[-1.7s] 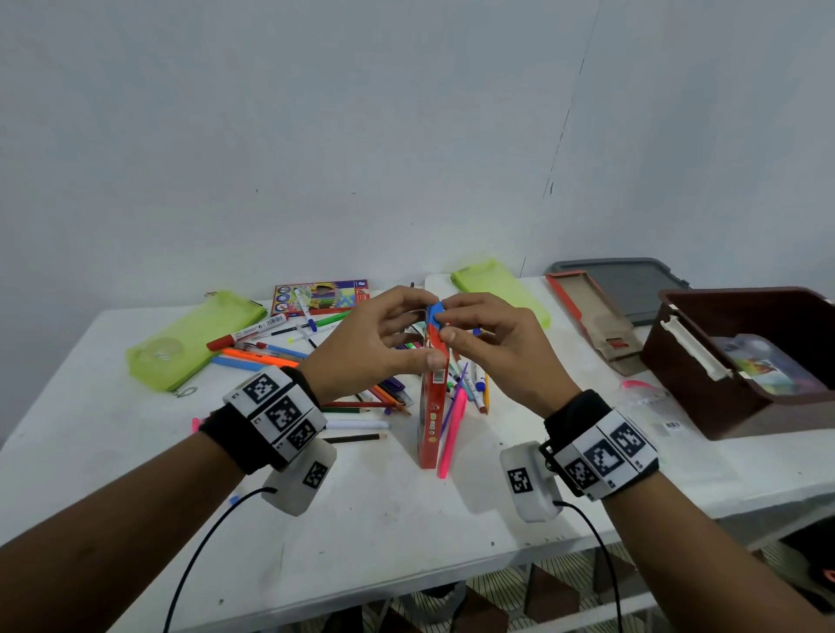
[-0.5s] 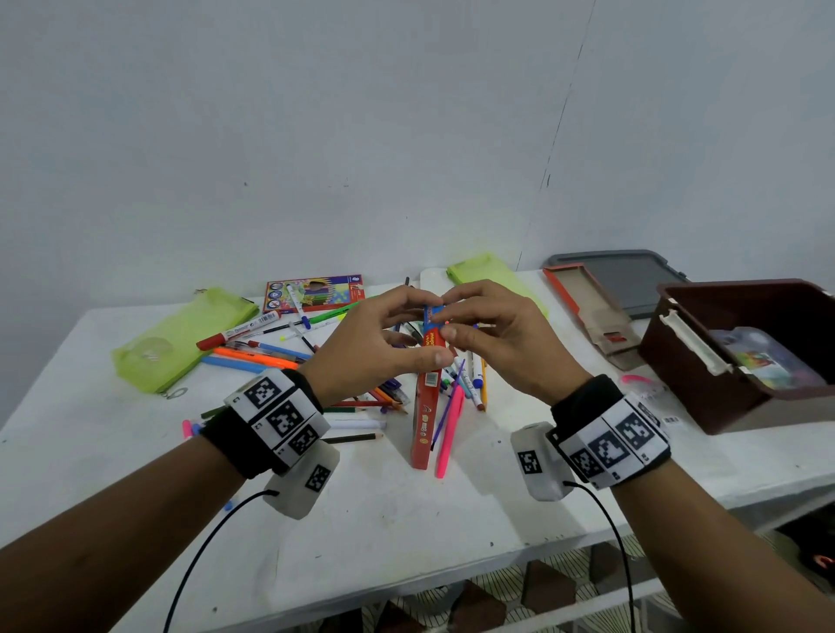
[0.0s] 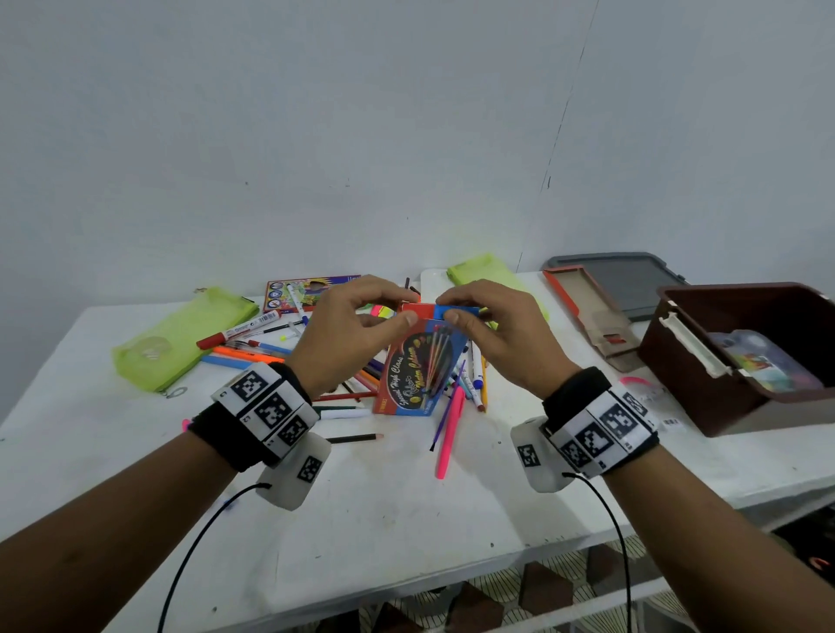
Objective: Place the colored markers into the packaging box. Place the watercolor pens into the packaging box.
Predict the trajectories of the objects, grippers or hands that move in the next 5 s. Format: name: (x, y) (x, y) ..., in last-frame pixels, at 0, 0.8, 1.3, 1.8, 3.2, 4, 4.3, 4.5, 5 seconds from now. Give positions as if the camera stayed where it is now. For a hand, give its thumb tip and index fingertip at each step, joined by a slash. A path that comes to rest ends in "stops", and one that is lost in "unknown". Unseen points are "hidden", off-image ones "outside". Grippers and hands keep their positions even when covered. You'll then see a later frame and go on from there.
red and blue pen box: (421, 362) (416, 360) (436, 388) (511, 421) (741, 334) (730, 341) (740, 341) (758, 338) (773, 344)
left hand: (412, 312)/(418, 297) (402, 312)/(409, 295) (454, 377)/(466, 336) (424, 423)/(434, 407) (688, 303)/(689, 292) (669, 301)/(674, 288) (668, 301)/(679, 289) (672, 295)/(664, 283) (606, 333)/(597, 328)
right hand: (451, 308)/(441, 302) (463, 325)/(450, 309) (482, 300)/(488, 314) (581, 408)/(570, 398) (785, 317)/(792, 318) (722, 355)/(685, 330) (726, 356)/(689, 333) (720, 337)/(697, 328) (694, 286)/(688, 286)

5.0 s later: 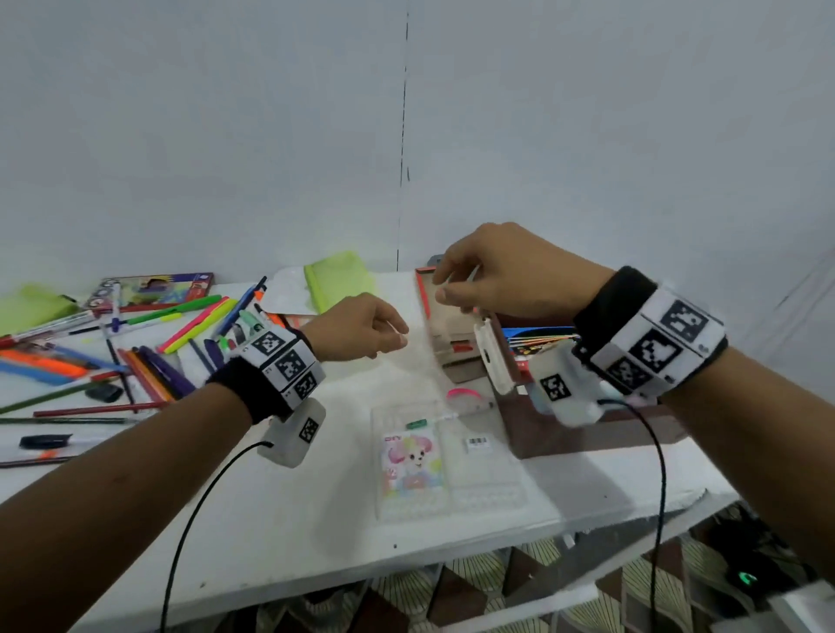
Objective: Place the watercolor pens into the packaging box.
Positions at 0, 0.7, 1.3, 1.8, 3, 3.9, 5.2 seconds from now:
clear plastic marker case: (444, 457) (420, 463) (398, 365) (336, 462) (322, 484) stops
white marker with dark green cap: hidden hidden hidden hidden (446, 441) (325, 401) (353, 466)
left hand: (405, 341)/(404, 336) (381, 411)/(374, 406) (346, 342)/(355, 335) (318, 402)/(316, 424) (294, 406)/(292, 398) (221, 387)/(225, 396) (284, 408)/(286, 401)
right hand: (436, 291)/(439, 291) (405, 527)/(409, 438) (454, 356)/(454, 356) (415, 467)/(419, 470) (447, 456)/(443, 465) (321, 370)/(334, 399) (352, 439)/(345, 456)

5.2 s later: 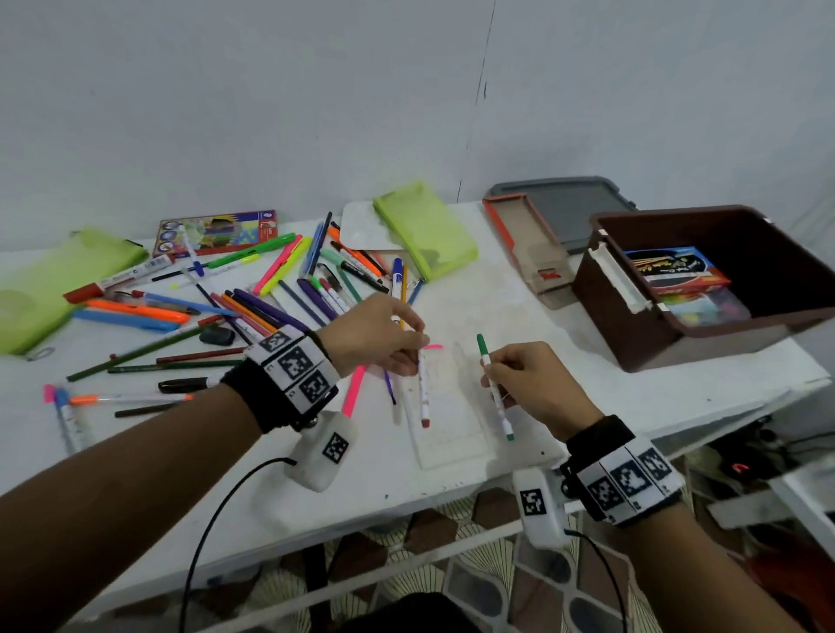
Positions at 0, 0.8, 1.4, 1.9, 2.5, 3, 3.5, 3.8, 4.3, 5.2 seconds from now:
white marker with dark green cap: (494, 388) (469, 410) (468, 409) (468, 410) (468, 411) (467, 410) (437, 408) (444, 407) (447, 415) (433, 412)
white marker with brown cap: (424, 382) (419, 425) (410, 413) (418, 418) (417, 416) (401, 415) (408, 411) (421, 407) (424, 420) (423, 420)
left hand: (425, 338)/(419, 333) (426, 387)/(396, 371) (408, 373)/(403, 368) (417, 376)/(397, 378) (403, 376)/(394, 382) (405, 372)/(395, 375) (410, 360)/(394, 371) (417, 360)/(400, 370) (429, 373)/(390, 374) (425, 417)/(396, 382)
right hand: (490, 364)/(484, 379) (462, 387)/(469, 406) (459, 386)/(461, 402) (459, 387)/(459, 399) (457, 387)/(458, 397) (458, 388)/(464, 403) (420, 393)/(440, 401) (424, 393)/(443, 394) (425, 398)/(445, 399) (425, 398)/(439, 405)

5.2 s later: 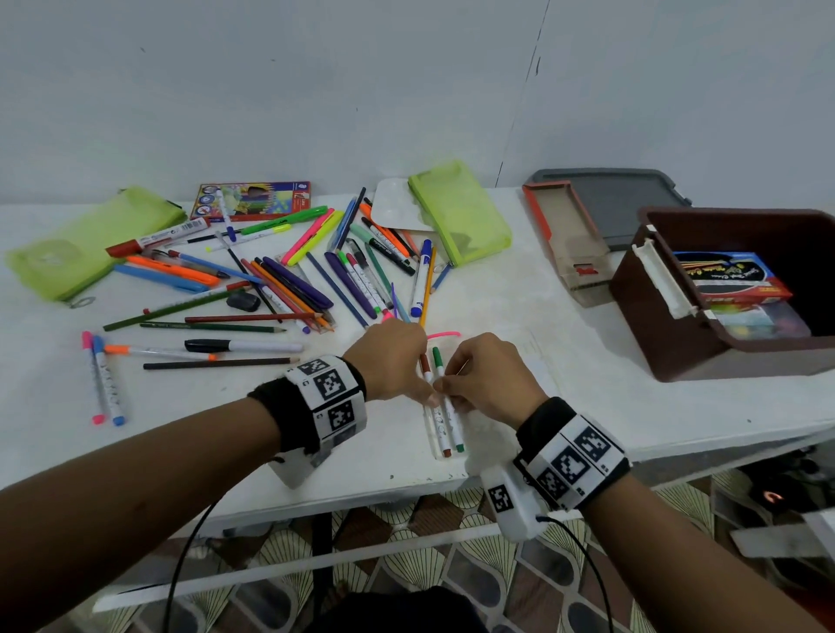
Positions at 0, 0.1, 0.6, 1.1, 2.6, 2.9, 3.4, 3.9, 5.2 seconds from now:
white marker with light green cap: hidden hidden hidden hidden hidden hidden (352, 289) (384, 269) (455, 403)
white marker with dark red cap: hidden hidden hidden hidden hidden (376, 281) (422, 274) (497, 324) (509, 400)
left hand: (439, 403)/(413, 364) (435, 400)/(414, 361) (431, 396)/(410, 351) (435, 393)/(414, 350) (350, 259)/(320, 244) (354, 257)/(330, 247) (361, 265)/(345, 262) (394, 254)/(388, 268) (465, 385)/(433, 352)
right hand: (441, 383)/(454, 393) (438, 384)/(449, 390) (443, 394)/(451, 402) (445, 391)/(448, 397) (364, 277)/(375, 268) (363, 277)/(370, 275) (417, 264)/(430, 281) (498, 325)/(501, 344) (514, 401)/(515, 419)

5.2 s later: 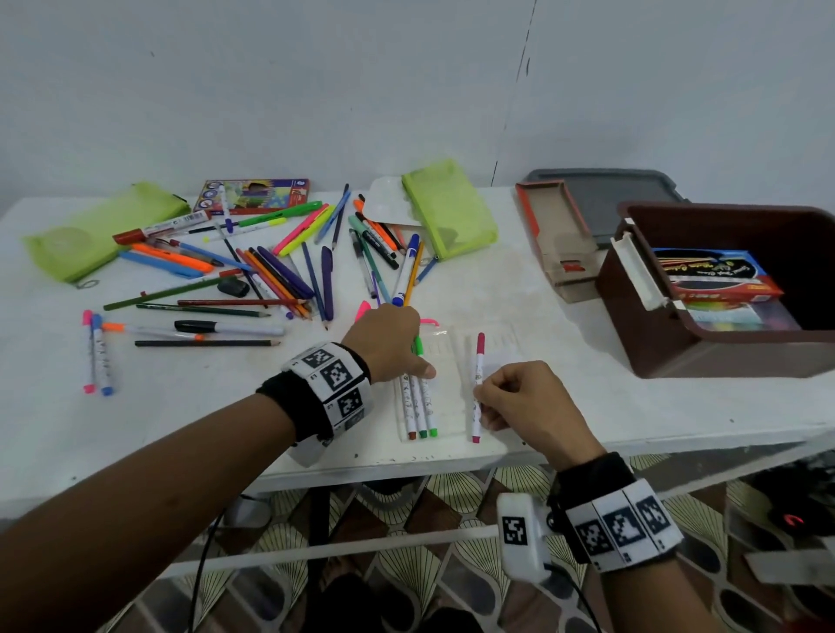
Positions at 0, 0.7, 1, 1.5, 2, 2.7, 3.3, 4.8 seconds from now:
white marker with dark red cap: (478, 388) (435, 385) (436, 386) (438, 397) stops
white marker with orange cap: hidden hidden hidden hidden hidden (159, 329) (130, 242) (476, 360)
white marker with pink cap: (89, 352) (89, 352) (89, 352) (89, 352) (89, 352) (89, 352) (85, 338) (508, 360)
left hand: (439, 373)/(410, 340) (426, 367)/(411, 341) (427, 369)/(410, 338) (389, 339)/(390, 324) (184, 283)/(195, 279) (148, 321)/(152, 322) (131, 253)/(138, 260) (476, 330)/(462, 329)
right hand: (483, 388)/(482, 406) (435, 383)/(443, 394) (437, 385)/(443, 392) (419, 354)/(440, 366) (262, 301)/(266, 311) (237, 287)/(235, 293) (81, 363)/(106, 345) (509, 378)/(513, 386)

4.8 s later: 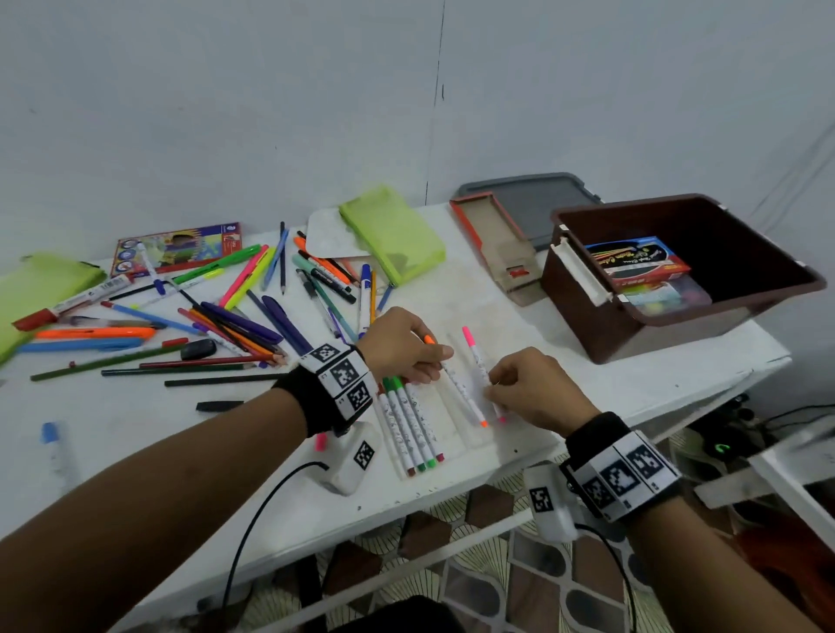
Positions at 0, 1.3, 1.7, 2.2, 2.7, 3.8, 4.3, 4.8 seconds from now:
white marker with orange cap: (455, 381) (455, 391) (456, 400) (455, 397) (455, 399) (463, 363) (463, 363) hidden
white marker with pink cap: (484, 375) (482, 378) (478, 379) (463, 388) (460, 390) (473, 357) stops
white marker with blue cap: (57, 459) hidden hidden hidden hidden hidden (91, 368) (129, 333)
left hand: (450, 352)/(435, 353) (455, 357)/(433, 370) (460, 370)/(435, 349) (458, 386)/(435, 348) (457, 387)/(430, 351) (31, 424)/(29, 407) (88, 332)/(93, 312) (148, 316)/(140, 296)
right hand: (489, 392)/(494, 398) (490, 392)/(508, 405) (487, 396)/(491, 386) (477, 402)/(484, 407) (475, 394)/(477, 408) (194, 361)/(208, 370) (204, 338)/(221, 325) (238, 303)/(237, 296)

